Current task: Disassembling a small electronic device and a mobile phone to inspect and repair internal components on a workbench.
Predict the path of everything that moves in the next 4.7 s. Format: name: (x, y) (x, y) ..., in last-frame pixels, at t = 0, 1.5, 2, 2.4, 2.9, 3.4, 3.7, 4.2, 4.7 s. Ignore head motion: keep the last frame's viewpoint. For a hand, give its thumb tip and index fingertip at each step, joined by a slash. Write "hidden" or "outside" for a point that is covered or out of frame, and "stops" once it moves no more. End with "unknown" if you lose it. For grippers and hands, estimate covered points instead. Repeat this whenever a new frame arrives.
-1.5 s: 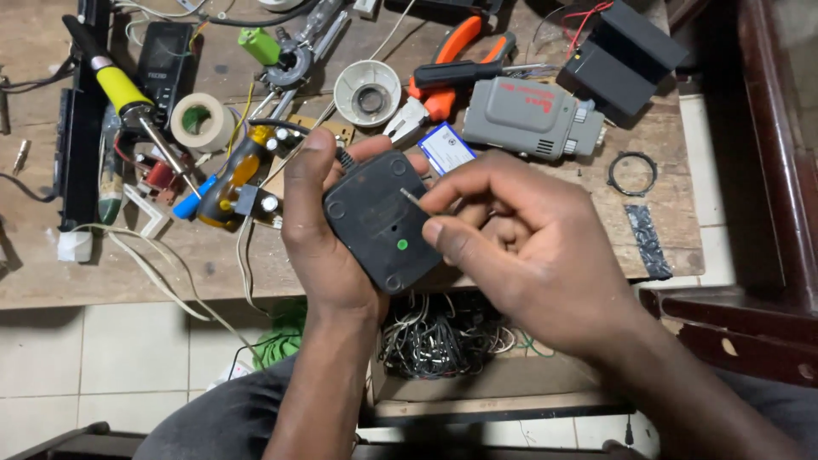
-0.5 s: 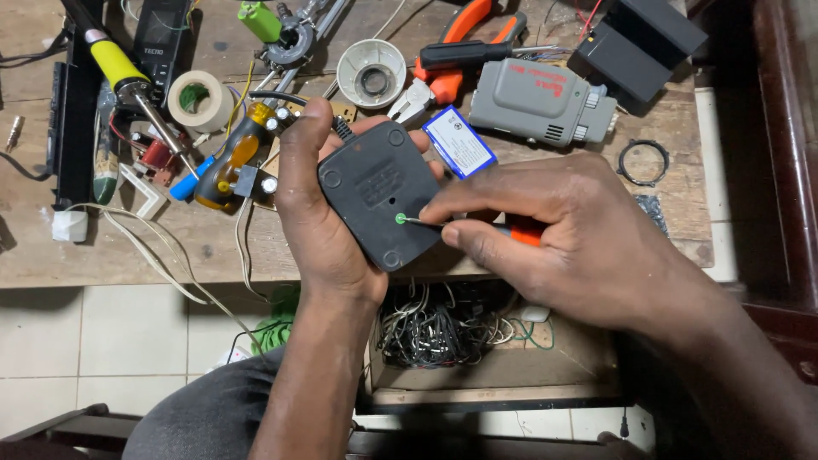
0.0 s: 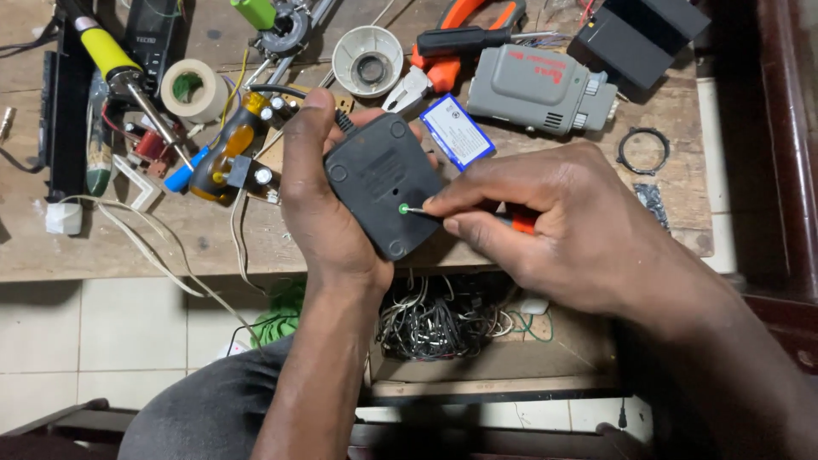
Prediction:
black power adapter: (386, 185) (399, 188) (401, 188) (402, 198) (408, 200) (403, 194) (418, 181) (447, 187) (288, 150)
small orange and grey screwdriver: (505, 220) (481, 219) (492, 227) (499, 212) (509, 192) (497, 181) (500, 153) (515, 139) (521, 147)
left hand: (314, 101)/(378, 123) (345, 96)/(403, 118) (352, 91)/(408, 117) (356, 93)/(413, 124) (358, 90)/(432, 128) (340, 95)/(426, 123) (358, 106)/(390, 129) (393, 97)/(419, 129) (212, 56)/(250, 70)
right hand: (449, 222)/(430, 214) (456, 227)/(447, 220) (459, 235)/(446, 228) (461, 189)/(482, 218) (455, 207)/(478, 209) (446, 190)/(472, 199) (460, 160)/(474, 176) (477, 140)/(477, 156) (480, 157)/(474, 145)

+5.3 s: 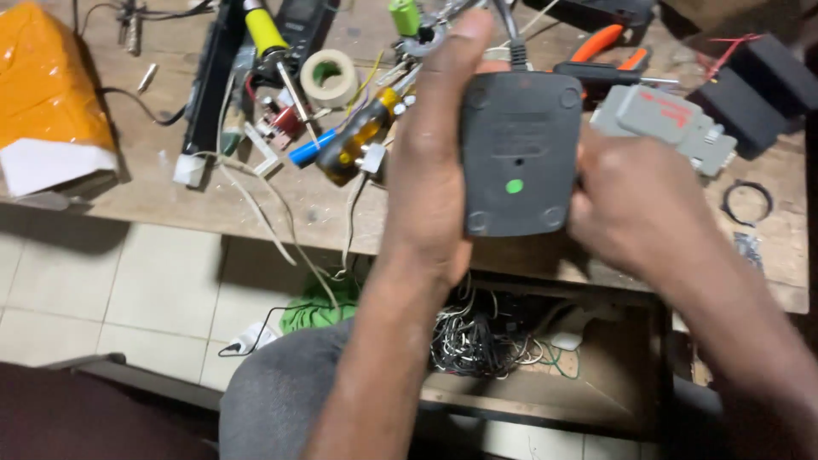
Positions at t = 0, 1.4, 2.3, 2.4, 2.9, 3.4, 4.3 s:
black power adapter: (519, 153) (550, 193) (526, 179) (528, 182) (533, 177) (539, 180) (545, 183)
small orange and grey screwdriver: hidden (603, 181) (634, 169) (635, 174) (659, 151) (661, 150) (672, 143)
left hand: (475, 31)/(514, 81) (527, 109)/(531, 143) (495, 101)/(509, 133) (493, 105)/(548, 121) (490, 103)/(538, 118) (498, 105)/(534, 121) (504, 110)/(541, 127)
right hand: (577, 190)/(576, 162) (579, 189)/(560, 178) (641, 165)/(648, 155) (633, 178)/(654, 173) (623, 163)/(622, 150) (623, 163)/(622, 145) (630, 148)/(628, 150)

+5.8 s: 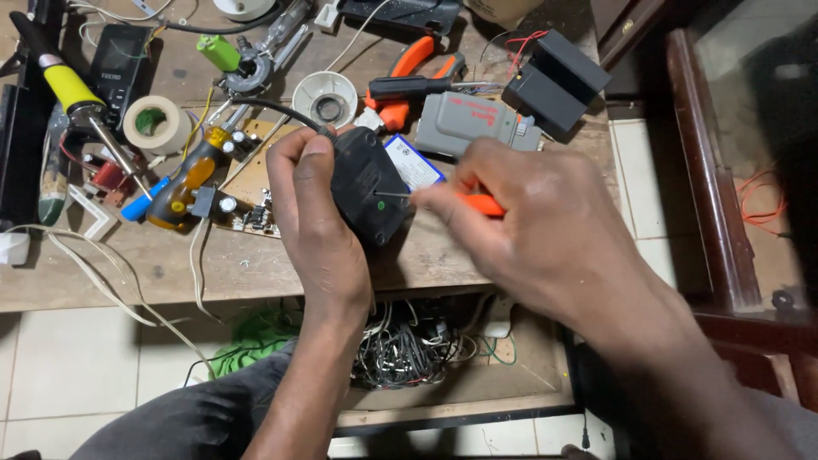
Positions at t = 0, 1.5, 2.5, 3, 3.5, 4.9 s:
small orange and grey screwdriver: (470, 202) (435, 234) (445, 245) (448, 241) (449, 241) (458, 260)
left hand: (312, 147)/(324, 148) (365, 139)/(342, 161) (378, 156)/(365, 148) (381, 155)/(369, 149) (380, 156)/(367, 148) (394, 156)/(383, 148)
right hand: (417, 202)/(460, 202) (412, 247)/(420, 222) (432, 248)/(422, 223) (429, 240)/(430, 227) (426, 244)/(422, 230) (422, 230)/(429, 233)

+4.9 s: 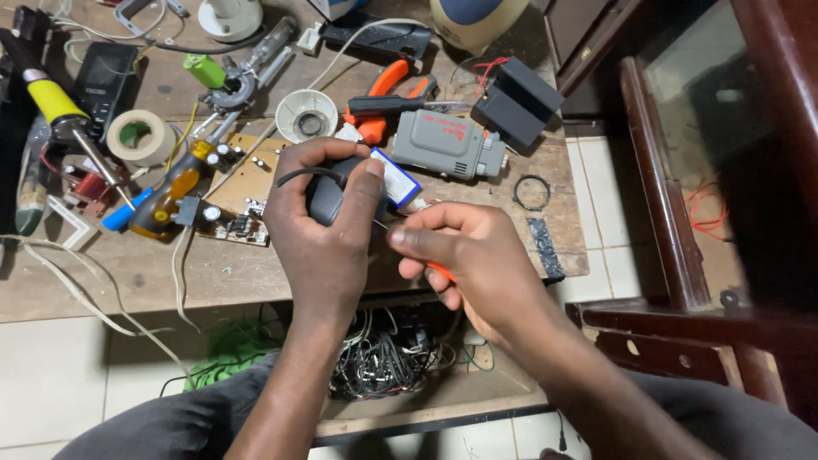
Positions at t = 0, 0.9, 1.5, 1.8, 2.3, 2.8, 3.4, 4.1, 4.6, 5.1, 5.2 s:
black power adapter: (337, 194) (343, 188) (348, 142) (316, 42) (80, 23) (143, 62) (139, 56) stops
small orange and grey screwdriver: (429, 263) (428, 241) (426, 229) (406, 253) (392, 279) (383, 288) (381, 286) (379, 281) stops
small lime green battery pack: (204, 70) (204, 70) (204, 70) (204, 70) (204, 70) (204, 70) (199, 74) (154, 32) (204, 76) stops
left hand: (367, 165)/(357, 157) (373, 160)/(363, 152) (373, 116)/(325, 77) outside outside (125, 28)/(53, 15) (214, 88)/(186, 54) (160, 31)/(131, 8) (170, 50)/outside (175, 164)/(137, 173) (150, 157)/(151, 158)
right hand: (395, 235)/(402, 238) (406, 255)/(410, 244) (402, 242)/(405, 239) (383, 270)/(382, 246) (383, 288)/(381, 277) (372, 292)/(375, 288) (373, 291)/(376, 288) (378, 285)/(384, 288) (378, 285)/(384, 288) (377, 284)/(389, 286) (377, 283)/(381, 284)

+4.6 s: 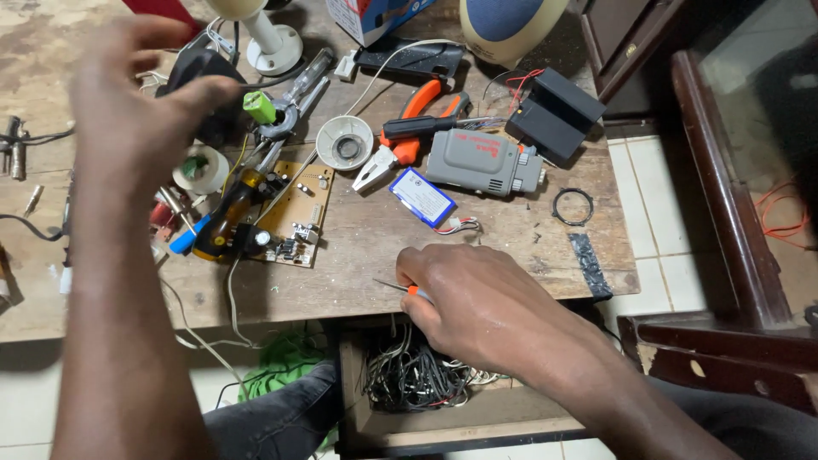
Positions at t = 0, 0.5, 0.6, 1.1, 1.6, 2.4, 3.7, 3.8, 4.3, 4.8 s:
small orange and grey screwdriver: (417, 293) (416, 292) (416, 290) (413, 277) (464, 201) (428, 234) (445, 215) (445, 214) (462, 205) (475, 149)
roll of masking tape: (199, 170) (203, 162) (205, 160) (235, 145) (395, 191) (198, 167) stops
yellow and green circuit board: (290, 212) (290, 212) (290, 212) (290, 212) (290, 212) (290, 212) (349, 160) (357, 151) (379, 128) (384, 136)
left hand: (229, 84)/(183, 36) (234, 185)/(202, 194) (213, 180)/(213, 180) (200, 147)/(223, 150) (355, 183)/(381, 187) (213, 162)/(196, 183) (292, 119)/(317, 125) (309, 106)/(337, 123) (371, 175)/(367, 144) (365, 126)/(372, 121)
right hand: (420, 295)/(426, 298) (419, 295)/(431, 296) (419, 293)/(423, 294) (397, 280)/(395, 265) (402, 209)/(405, 194) (396, 239)/(396, 237) (404, 152)/(400, 169) (408, 147)/(403, 160) (423, 129)/(431, 157) (427, 137)/(435, 145)

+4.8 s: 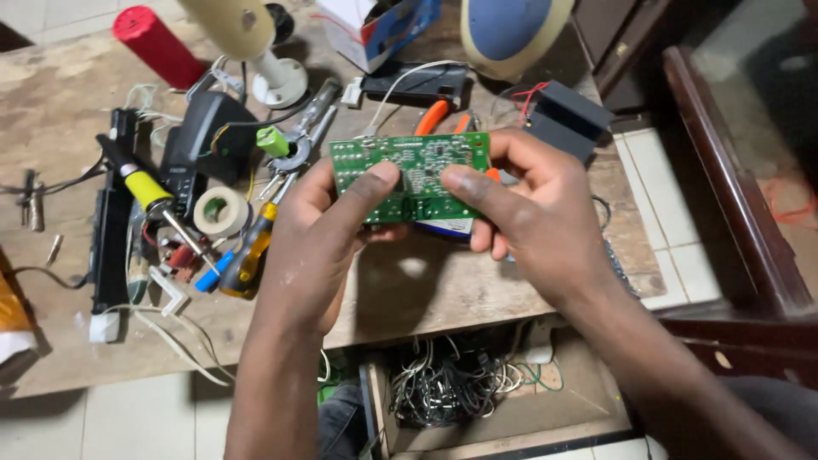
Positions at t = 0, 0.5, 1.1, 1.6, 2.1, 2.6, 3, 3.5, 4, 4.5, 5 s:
small orange and grey screwdriver: (495, 179) (498, 172) (518, 169) (515, 184) (523, 179) (536, 186) (541, 179) (536, 181) (536, 180) (536, 183) (533, 172)
yellow and green circuit board: (409, 178) (395, 185) (415, 170) (400, 182) (410, 169) (417, 146) (424, 140) (439, 142) stops
left hand: (388, 168)/(390, 159) (371, 180)/(389, 159) (392, 195)/(393, 127) (380, 202)/(390, 167) (393, 203)/(399, 174) (366, 204)/(350, 99) (370, 174)/(353, 103) (376, 174)/(361, 96) (390, 178)/(366, 90) (396, 176)/(368, 94) (406, 168)/(368, 103)
right hand: (447, 172)/(454, 177) (447, 175)/(464, 173) (468, 174)/(482, 156) (486, 180)/(478, 164) (448, 207)/(470, 117) (486, 157)/(485, 110) (490, 158)/(502, 85) (480, 159)/(485, 135) stops

